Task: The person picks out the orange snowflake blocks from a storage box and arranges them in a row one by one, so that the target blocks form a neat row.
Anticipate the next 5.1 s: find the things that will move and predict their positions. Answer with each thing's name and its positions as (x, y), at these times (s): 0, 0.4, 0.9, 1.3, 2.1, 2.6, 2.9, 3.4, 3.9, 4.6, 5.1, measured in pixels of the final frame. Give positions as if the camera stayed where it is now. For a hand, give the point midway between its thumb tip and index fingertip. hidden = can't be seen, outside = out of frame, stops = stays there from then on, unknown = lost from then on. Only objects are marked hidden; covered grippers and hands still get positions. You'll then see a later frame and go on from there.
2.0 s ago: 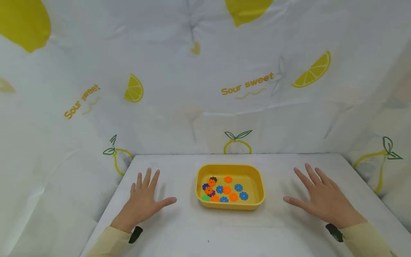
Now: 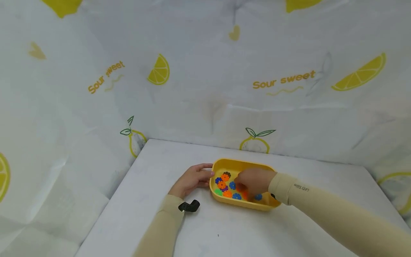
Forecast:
orange snowflake block: (245, 196) (245, 194) (253, 187) (268, 184) (297, 187) (294, 190) (294, 191) (294, 191) (295, 191) (296, 192) (298, 194)
right hand: (248, 197) (247, 196) (258, 193) (272, 188) (300, 189) (298, 193) (297, 194) (297, 194) (297, 194) (300, 193) (287, 176)

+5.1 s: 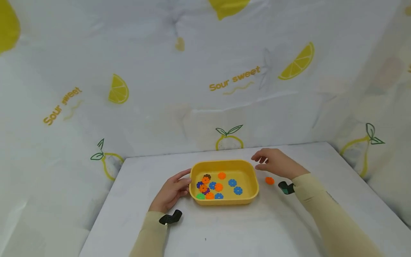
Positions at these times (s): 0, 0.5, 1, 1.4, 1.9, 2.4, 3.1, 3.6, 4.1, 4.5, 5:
orange snowflake block: (219, 187) (219, 187) (219, 187) (218, 187) (217, 181) (218, 178) (220, 173) (238, 166) (260, 166) (271, 173) (277, 176)
right hand: (259, 166) (224, 177) (219, 189) (220, 190) (219, 185) (219, 182) (222, 175) (242, 168) (264, 168) (275, 175) (281, 178)

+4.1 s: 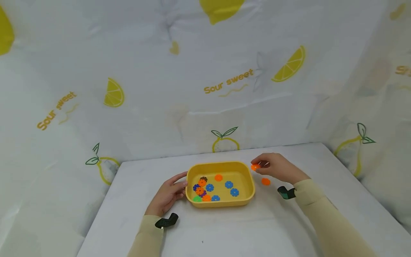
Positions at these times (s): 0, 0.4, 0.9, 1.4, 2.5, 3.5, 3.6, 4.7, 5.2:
orange snowflake block: (256, 167) (267, 174) (272, 177) (274, 178) stops
right hand: (259, 169) (270, 175) (276, 179) (278, 180) (277, 181) (257, 167) (246, 166) (220, 180) (220, 182)

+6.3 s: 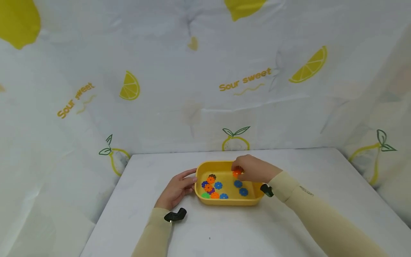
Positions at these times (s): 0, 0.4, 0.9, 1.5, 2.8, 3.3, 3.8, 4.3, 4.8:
orange snowflake block: (237, 173) (254, 169) (276, 172) (290, 178) (293, 181) stops
right hand: (239, 177) (258, 171) (280, 174) (294, 181) (296, 183) (297, 182) (280, 173) (236, 172) (217, 193)

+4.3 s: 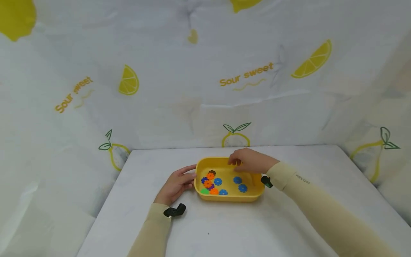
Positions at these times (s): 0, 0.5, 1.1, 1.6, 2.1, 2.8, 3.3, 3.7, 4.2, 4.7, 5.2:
orange snowflake block: (214, 191) (214, 191) (213, 191) (213, 189) (217, 180) (243, 166) (276, 165) (294, 169) (302, 175) stops
right hand: (236, 169) (217, 190) (216, 192) (217, 192) (220, 183) (248, 167) (282, 168) (299, 171) (307, 177) stops

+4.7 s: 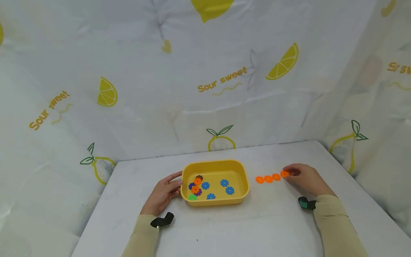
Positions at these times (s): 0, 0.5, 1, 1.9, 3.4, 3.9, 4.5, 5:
orange snowflake block: (198, 181) (198, 181) (198, 181) (196, 180) (207, 171) (233, 165) (270, 165) (289, 168)
right hand: (290, 176) (290, 175) (269, 168) (199, 181) (210, 174) (238, 167) (274, 165) (294, 170)

